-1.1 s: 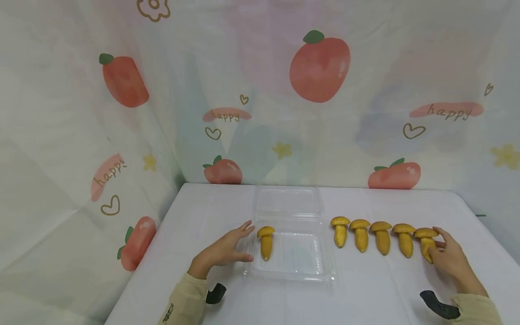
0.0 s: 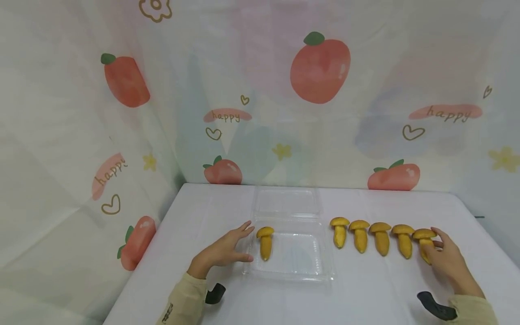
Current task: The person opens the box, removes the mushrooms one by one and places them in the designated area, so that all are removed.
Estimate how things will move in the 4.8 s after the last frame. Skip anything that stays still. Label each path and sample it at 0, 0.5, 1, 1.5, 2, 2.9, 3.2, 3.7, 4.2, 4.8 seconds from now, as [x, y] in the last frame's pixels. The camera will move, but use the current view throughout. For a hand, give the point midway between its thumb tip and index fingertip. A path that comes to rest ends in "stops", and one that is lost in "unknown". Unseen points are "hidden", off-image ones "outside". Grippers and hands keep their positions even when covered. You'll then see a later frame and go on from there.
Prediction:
right hand: [439, 236] [439, 231] [438, 231] [442, 231] [439, 226] [396, 218] [377, 221] [355, 222] [322, 226] [285, 239]

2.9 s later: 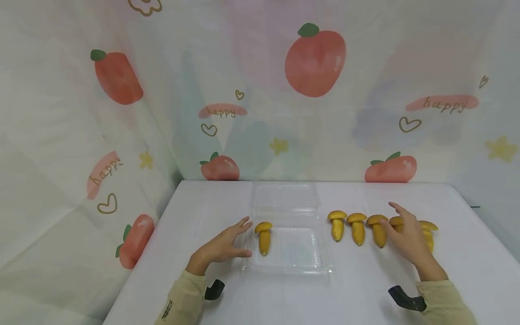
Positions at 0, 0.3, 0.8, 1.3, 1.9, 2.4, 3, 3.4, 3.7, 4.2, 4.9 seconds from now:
yellow mushroom: [264, 237] [264, 237] [264, 237] [264, 237] [264, 237] [264, 237] [263, 236] [263, 237] [268, 234] [278, 235] [293, 234]
right hand: [393, 211] [374, 214] [352, 216] [320, 220] [283, 234] [273, 234] [266, 237] [266, 237] [272, 236] [283, 237] [298, 237]

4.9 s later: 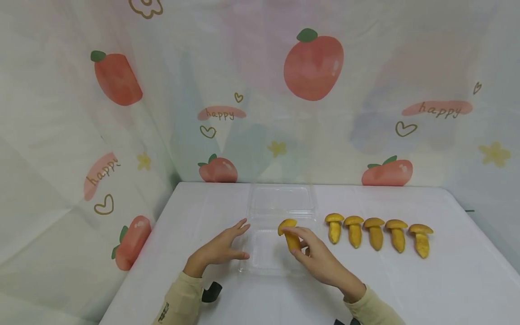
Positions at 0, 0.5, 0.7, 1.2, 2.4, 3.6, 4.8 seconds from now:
yellow mushroom: [291, 236] [317, 232] [323, 230] [346, 221] [387, 214] [411, 218] [440, 224]
right hand: [296, 240] [322, 236] [328, 233] [351, 222] [390, 214] [416, 215] [445, 220]

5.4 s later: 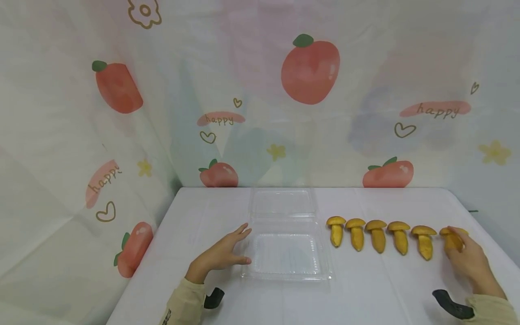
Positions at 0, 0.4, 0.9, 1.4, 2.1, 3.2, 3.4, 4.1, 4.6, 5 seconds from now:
right hand: [460, 235] [460, 239] [458, 240] [458, 240] [457, 236] [462, 226] [458, 222] [424, 211] [396, 207] [377, 206]

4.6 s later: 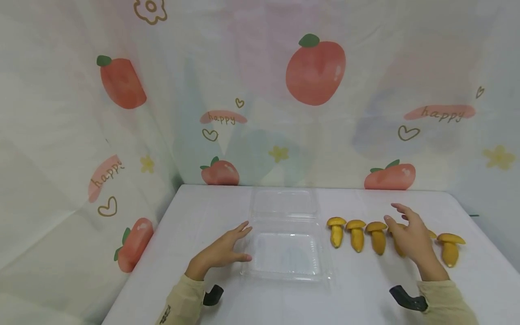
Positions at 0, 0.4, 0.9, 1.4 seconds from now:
left hand: [261, 241] [259, 237] [254, 224] unknown
right hand: [397, 209] [378, 208] [362, 205] unknown

